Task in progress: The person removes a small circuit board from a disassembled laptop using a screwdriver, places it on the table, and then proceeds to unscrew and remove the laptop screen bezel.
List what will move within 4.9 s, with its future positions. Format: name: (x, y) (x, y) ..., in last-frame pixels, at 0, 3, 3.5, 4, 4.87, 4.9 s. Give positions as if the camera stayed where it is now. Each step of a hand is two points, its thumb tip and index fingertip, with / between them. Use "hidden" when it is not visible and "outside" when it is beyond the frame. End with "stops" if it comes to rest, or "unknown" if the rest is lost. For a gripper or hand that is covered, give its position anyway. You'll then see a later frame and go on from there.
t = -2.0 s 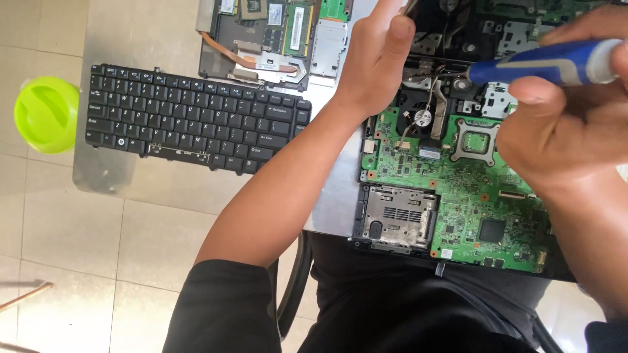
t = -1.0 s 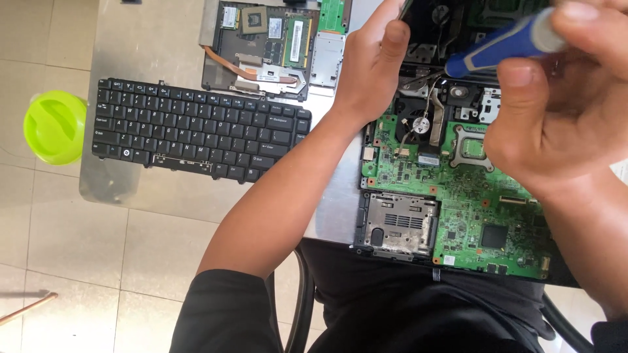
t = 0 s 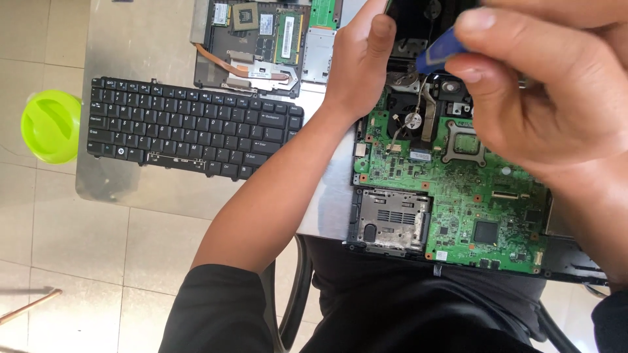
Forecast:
blue and gray screwdriver: (440, 52) hidden (450, 9) (451, 4) (458, 8) (456, 6)
glossy black laptop screen: (427, 24) (457, 30) (451, 31) (447, 30) (501, 2) (506, 2)
left hand: (382, 31)/outside (391, 2)/outside (389, 1)/(396, 26) outside/(411, 23) (400, 2)/(409, 30) (399, 2)/(411, 25)

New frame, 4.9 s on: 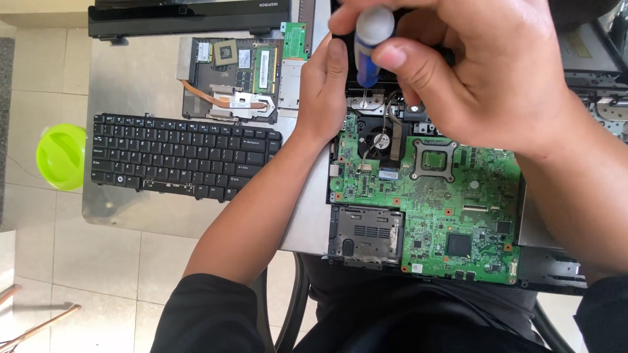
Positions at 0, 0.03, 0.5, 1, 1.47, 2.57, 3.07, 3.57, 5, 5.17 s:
blue and gray screwdriver: (368, 61) (367, 59) (366, 43) (386, 53) (383, 44) hidden hidden hidden outside outside
glossy black laptop screen: (432, 39) (436, 39) (431, 40) (430, 55) (443, 33) (460, 32) outside outside (479, 28) (501, 46)
left hand: (338, 47)/(360, 63) (338, 47)/(361, 59) (338, 43)/(363, 49) (337, 42)/(365, 34) (336, 45)/(362, 19) (336, 50)/(359, 14) (314, 45)/(317, 64) (310, 50)/(309, 60) (330, 54)/(332, 55) (336, 55)/(341, 19)
right hand: (382, 38)/(355, 15) (385, 32)/(353, 12) (381, 46)/(406, 41) (366, 86)/(355, 25) (393, 26)/outside unknown

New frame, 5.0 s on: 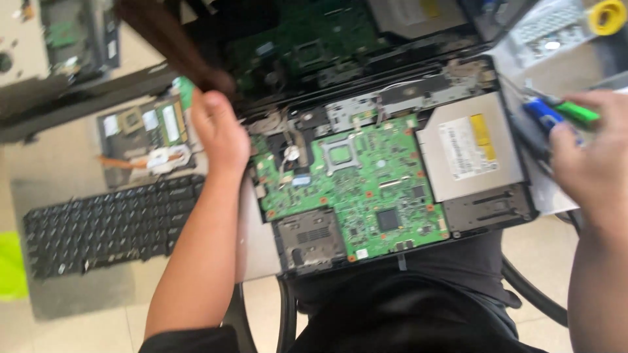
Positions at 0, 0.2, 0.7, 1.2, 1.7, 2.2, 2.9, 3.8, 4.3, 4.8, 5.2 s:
glossy black laptop screen: (329, 44) (350, 51) (351, 57) (353, 57) (314, 48) (317, 45) (322, 55) (317, 43) (323, 45) (325, 58) (315, 60)
left hand: (211, 100)/(223, 99) (215, 100)/(217, 68) (210, 98)/(216, 62) (210, 102)/(211, 67) (201, 117)/(211, 112) (200, 112)/(213, 123) (204, 108)/(218, 121) (202, 94)/(214, 64) (210, 88)/(220, 79) (212, 86)/(223, 105) (208, 88)/(223, 89)

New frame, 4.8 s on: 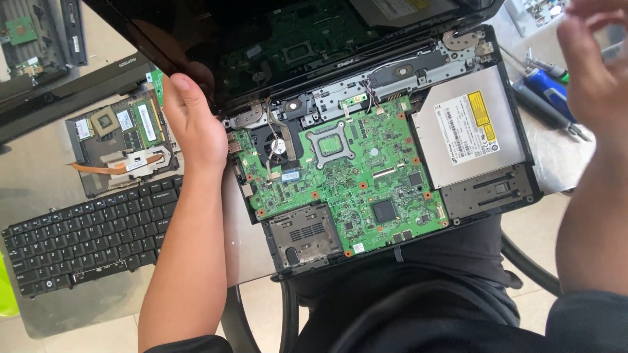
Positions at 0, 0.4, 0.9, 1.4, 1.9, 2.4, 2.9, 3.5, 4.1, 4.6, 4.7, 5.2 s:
blue and gray screwdriver: (546, 88) (546, 88) (546, 88) (546, 88) (546, 88) (546, 88) (546, 88) (546, 88) (546, 88) (627, 48) (626, 56) (528, 78)
glossy black laptop screen: (304, 39) (291, 42) (289, 47) (307, 43) (313, 38) stops
dark gray pry tool with metal tips: (542, 108) (542, 108) (542, 108) (546, 84) (555, 30) (461, 63) outside (560, 82) (540, 121) stops
left hand: (178, 80)/(196, 100) (174, 82)/(194, 82) (175, 86)/(147, 74) (175, 86)/(160, 58) (248, 117)/(243, 110) (387, 134)/(371, 113) (393, 130)/(377, 107) (389, 132)/(377, 109) stops
right hand: (565, 20)/(570, 5) (569, 102)/(584, 93) (539, 118)/(558, 103) outside/(615, 74) (497, 62)/(494, 36) (418, 98)/(433, 81) (486, 41)/(482, 42) (528, 124)/(559, 114) (551, 73)/(565, 65) (624, 65)/(616, 69) (600, 79)/(609, 57) (520, 92)/(522, 73)

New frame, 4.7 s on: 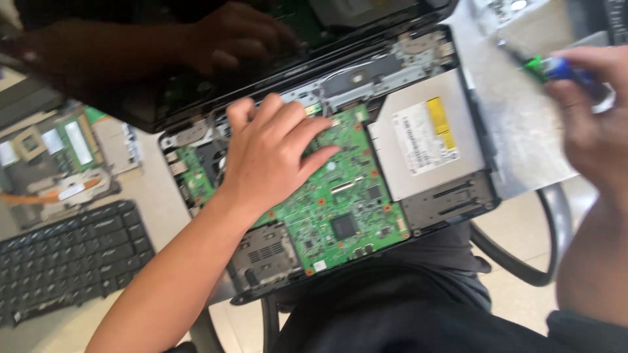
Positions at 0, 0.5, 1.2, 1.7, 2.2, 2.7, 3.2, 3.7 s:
blue and gray screwdriver: (567, 72) (475, 95) (541, 105) (526, 102) stops
green-handled screwdriver: (535, 66) (535, 66) (535, 66) (535, 66) (477, 55) (371, 79) (378, 76) (384, 92)
left hand: (339, 147)/(325, 124) (341, 146)/(327, 122) (341, 145)/(327, 122) (342, 146)/(328, 122) (338, 145)/(325, 120) (339, 146)/(324, 116) (343, 138)/(320, 107) (331, 122)/(316, 133)
right hand: (555, 78)/(562, 55) (473, 96)/(475, 76) (527, 114)/(542, 90) (523, 58)/(535, 37) (463, 62)/(446, 48) (369, 87)/(372, 80) (368, 103)/(367, 93) (370, 125)/(361, 87)

